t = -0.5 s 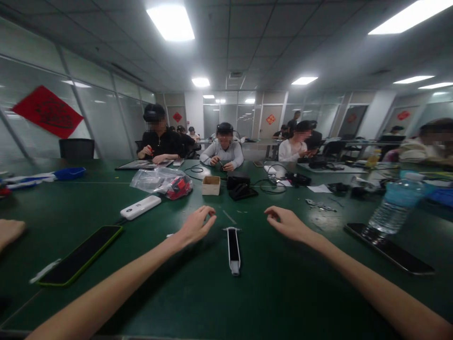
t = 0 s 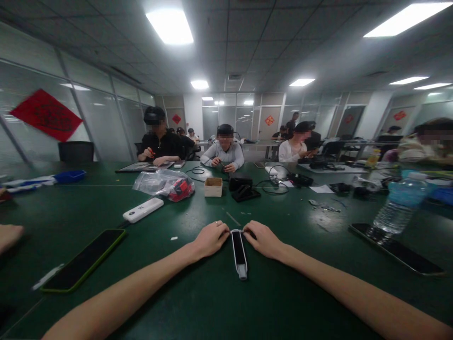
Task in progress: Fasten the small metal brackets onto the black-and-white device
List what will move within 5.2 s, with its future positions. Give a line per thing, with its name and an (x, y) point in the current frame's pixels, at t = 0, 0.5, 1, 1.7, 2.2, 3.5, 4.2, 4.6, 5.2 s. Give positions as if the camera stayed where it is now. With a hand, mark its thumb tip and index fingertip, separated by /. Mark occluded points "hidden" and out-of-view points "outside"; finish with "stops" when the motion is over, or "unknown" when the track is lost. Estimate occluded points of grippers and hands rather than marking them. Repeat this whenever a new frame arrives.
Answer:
right hand: (245, 232)/(243, 233) (246, 233)/(244, 234) (244, 235)/(242, 236) (303, 198)/(317, 194) (294, 199)/(293, 197) unknown

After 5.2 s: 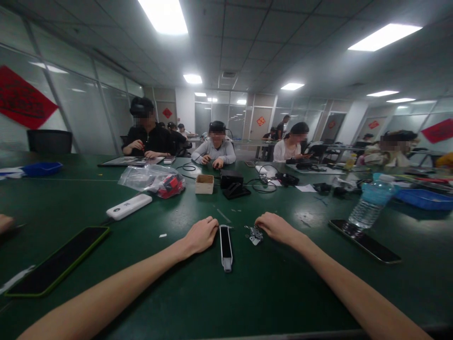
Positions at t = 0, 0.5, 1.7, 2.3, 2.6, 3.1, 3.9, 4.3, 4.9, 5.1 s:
right hand: (261, 225)/(256, 226) (263, 228)/(260, 229) (238, 234)/(237, 235) (235, 222)/(236, 223) (234, 229)/(234, 229) (233, 230)/(230, 228) (233, 231)/(230, 229) (231, 233)/(226, 226) (232, 231)/(229, 226) (246, 225)/(239, 221)

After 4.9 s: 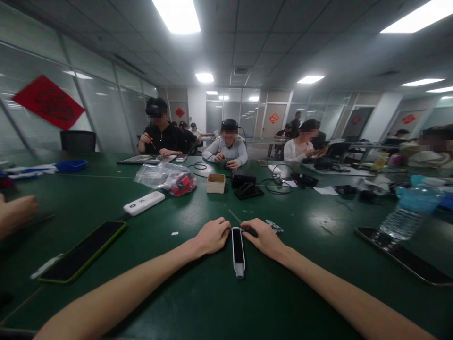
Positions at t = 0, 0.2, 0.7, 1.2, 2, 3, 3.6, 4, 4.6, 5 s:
right hand: (245, 233)/(241, 227) (259, 227)/(253, 223) (264, 239)/(262, 239) (260, 233)/(263, 236) (241, 236)/(239, 240) (241, 239)/(239, 245) (240, 234)/(239, 246) (239, 234)/(242, 246) stops

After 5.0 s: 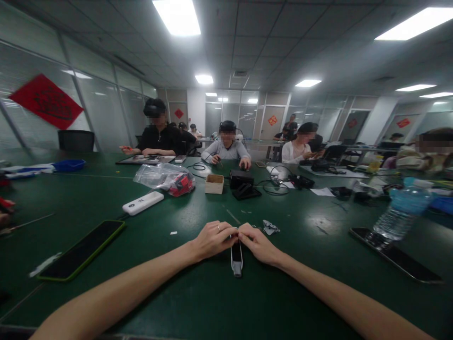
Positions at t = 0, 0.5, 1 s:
left hand: (236, 237)/(237, 233) (228, 231)/(229, 229) (223, 232)/(224, 230)
right hand: (237, 234)/(242, 245) (241, 231)/(237, 234) (245, 232)/(243, 231)

